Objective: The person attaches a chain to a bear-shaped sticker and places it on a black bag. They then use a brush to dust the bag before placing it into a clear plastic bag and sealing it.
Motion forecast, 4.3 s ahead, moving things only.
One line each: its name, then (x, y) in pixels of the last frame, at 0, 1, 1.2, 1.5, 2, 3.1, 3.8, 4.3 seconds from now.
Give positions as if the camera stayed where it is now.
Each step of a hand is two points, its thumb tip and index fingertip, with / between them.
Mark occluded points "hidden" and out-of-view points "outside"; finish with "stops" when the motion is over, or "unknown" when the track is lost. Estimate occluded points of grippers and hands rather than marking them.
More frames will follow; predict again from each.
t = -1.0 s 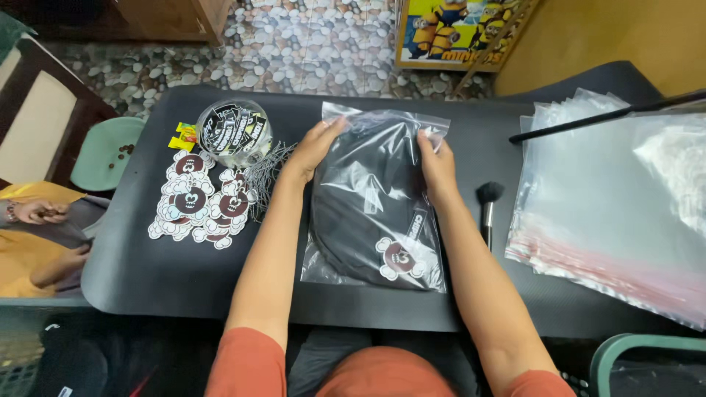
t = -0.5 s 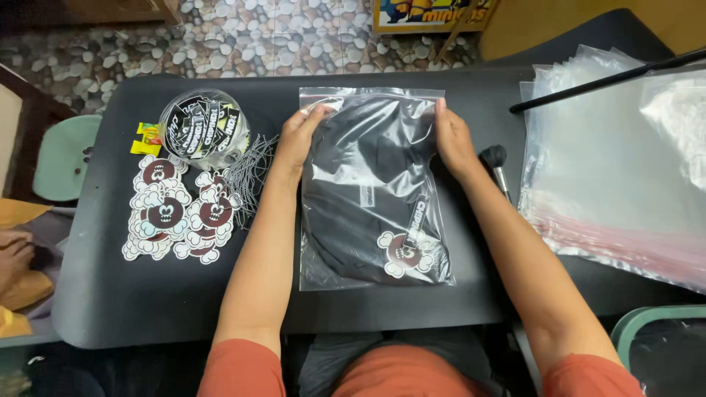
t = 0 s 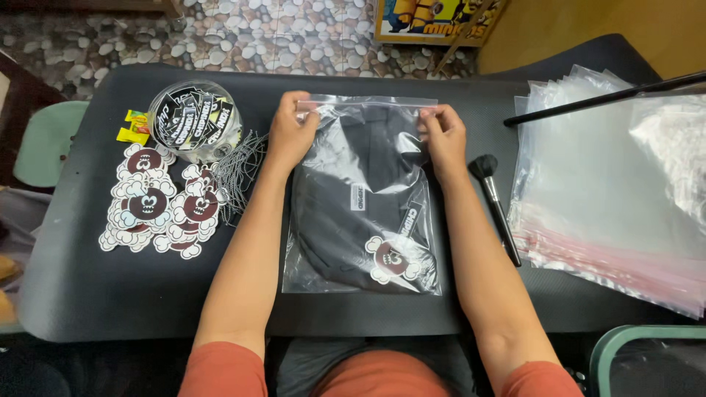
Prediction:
left hand: (315, 116)/(309, 97) (367, 106)/(365, 102) (367, 104)/(364, 103) (371, 104)/(369, 106) (377, 109)/(372, 104) (390, 115)/(392, 103) (391, 113)/(395, 112) (386, 109)/(386, 107)
right hand: (423, 112)/(423, 112) (417, 104)/(419, 97) (419, 103)/(418, 97) (412, 107)/(413, 102) (415, 105)/(415, 102) (406, 111)/(406, 106) (399, 115)/(401, 113) (409, 108)/(409, 105)

